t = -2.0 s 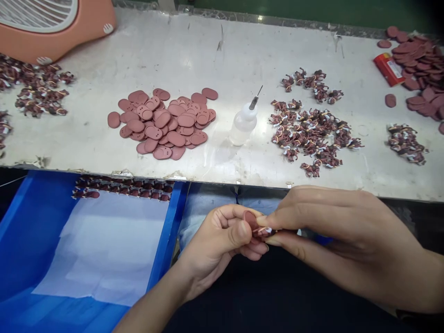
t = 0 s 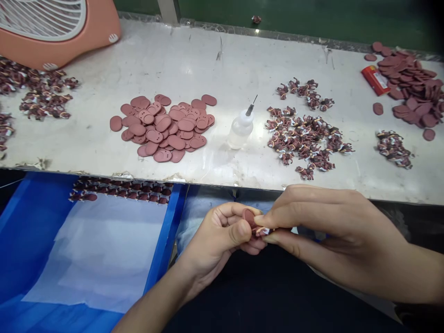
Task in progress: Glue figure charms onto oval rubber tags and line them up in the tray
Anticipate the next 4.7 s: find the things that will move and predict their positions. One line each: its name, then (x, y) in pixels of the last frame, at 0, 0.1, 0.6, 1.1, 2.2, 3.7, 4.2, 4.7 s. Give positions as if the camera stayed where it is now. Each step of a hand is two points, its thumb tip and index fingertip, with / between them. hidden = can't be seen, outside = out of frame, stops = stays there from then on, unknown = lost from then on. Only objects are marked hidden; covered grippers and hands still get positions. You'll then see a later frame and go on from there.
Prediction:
maroon oval rubber tag: (250, 219) (248, 217) (232, 211) (227, 179) (204, 181) (213, 183) stops
small brown and white figure charm: (262, 231) (260, 227) (240, 214) (227, 192) (198, 195) (205, 195) stops
left hand: (253, 223)/(254, 229) (249, 220)/(252, 227) (223, 204)/(242, 218) (211, 196)/(217, 192) (203, 194)/(200, 202) (214, 195)/(207, 202) (217, 196)/(210, 200) (218, 195)/(210, 200)
right hand: (271, 231)/(263, 235) (269, 229)/(262, 233) (250, 220)/(239, 203) (239, 193)/(232, 188) (214, 187)/(196, 180) (222, 190)/(205, 177) stops

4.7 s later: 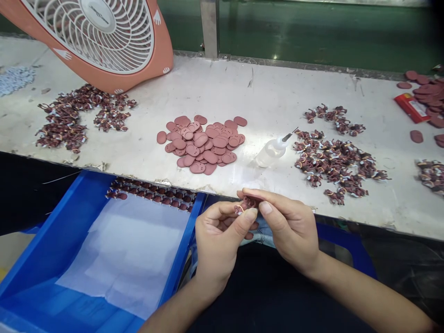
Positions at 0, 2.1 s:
maroon oval rubber tag: (253, 197) (120, 202)
small brown and white figure charm: (244, 207) (115, 204)
left hand: (255, 210)/(247, 213) (125, 203)/(119, 202)
right hand: (260, 204)/(246, 191) (285, 196)/(280, 176)

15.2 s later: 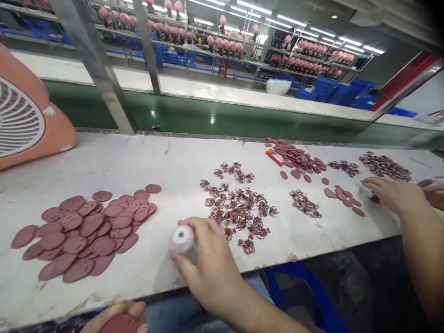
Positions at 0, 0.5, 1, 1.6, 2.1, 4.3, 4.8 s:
small brown and white figure charm: (247, 245) (246, 246) (201, 329) outside outside hidden hidden
right hand: (178, 256)/(178, 229) (258, 247)/(245, 242) outside/(195, 324) outside outside unknown

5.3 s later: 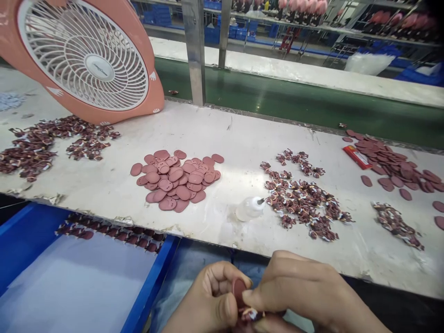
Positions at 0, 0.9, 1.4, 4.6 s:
maroon oval rubber tag: (240, 294) (224, 292) (217, 289) hidden
left hand: (234, 302)/(242, 299) (216, 297)/(229, 296) (206, 297)/(223, 288) unknown

